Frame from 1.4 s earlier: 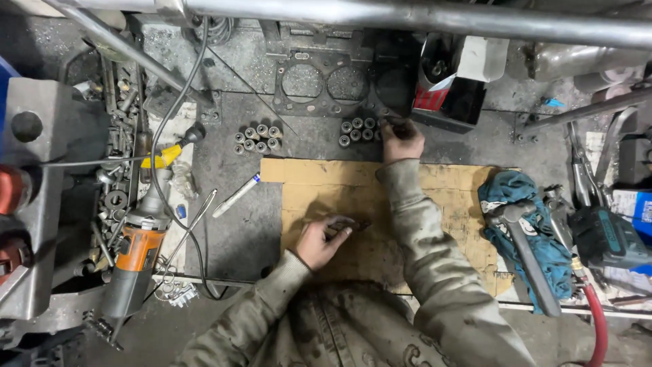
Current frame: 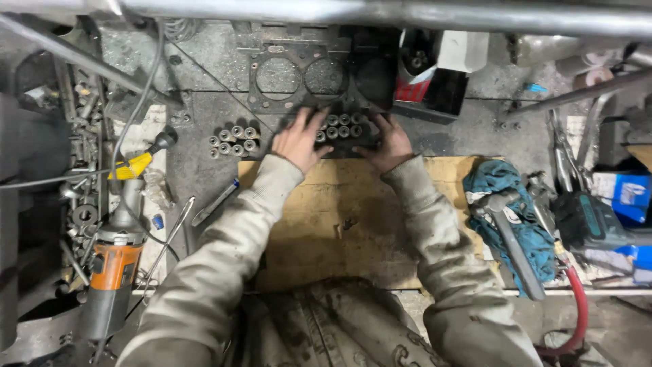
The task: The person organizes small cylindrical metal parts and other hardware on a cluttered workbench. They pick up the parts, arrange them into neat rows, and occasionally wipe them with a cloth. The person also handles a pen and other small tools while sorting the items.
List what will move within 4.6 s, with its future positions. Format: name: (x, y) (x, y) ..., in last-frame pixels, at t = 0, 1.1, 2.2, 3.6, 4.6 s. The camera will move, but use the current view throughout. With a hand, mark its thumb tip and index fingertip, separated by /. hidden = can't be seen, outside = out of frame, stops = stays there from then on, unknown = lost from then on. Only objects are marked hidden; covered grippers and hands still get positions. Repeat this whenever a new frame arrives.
teal cloth rag: (509, 219) outside outside (196, 184) (196, 184)
left hand: (327, 151)/(324, 111) (448, 288)/(453, 270) outside (197, 168)/(175, 130) (203, 154)/(193, 118)
right hand: (357, 152)/(368, 112) outside outside (229, 147)/(220, 127) (207, 153)/(203, 114)

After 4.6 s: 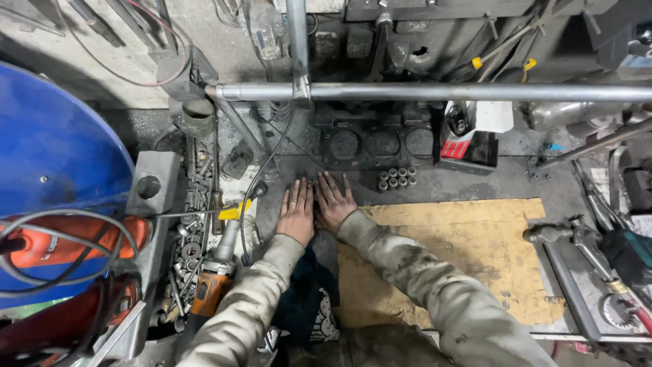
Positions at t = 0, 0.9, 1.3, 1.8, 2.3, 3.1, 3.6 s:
left hand: (309, 214)/(308, 186) (400, 194)/(394, 166) (393, 200)/(395, 165) (394, 200)/(399, 169) (397, 206)/(404, 171) (393, 201)/(391, 164) (411, 219)/(408, 182)
right hand: (313, 213)/(316, 183) (405, 196)/(429, 166) (417, 193)/(429, 163) (421, 189)/(427, 165) (414, 188)/(418, 165) (409, 195)/(420, 160) (492, 192)/(459, 182)

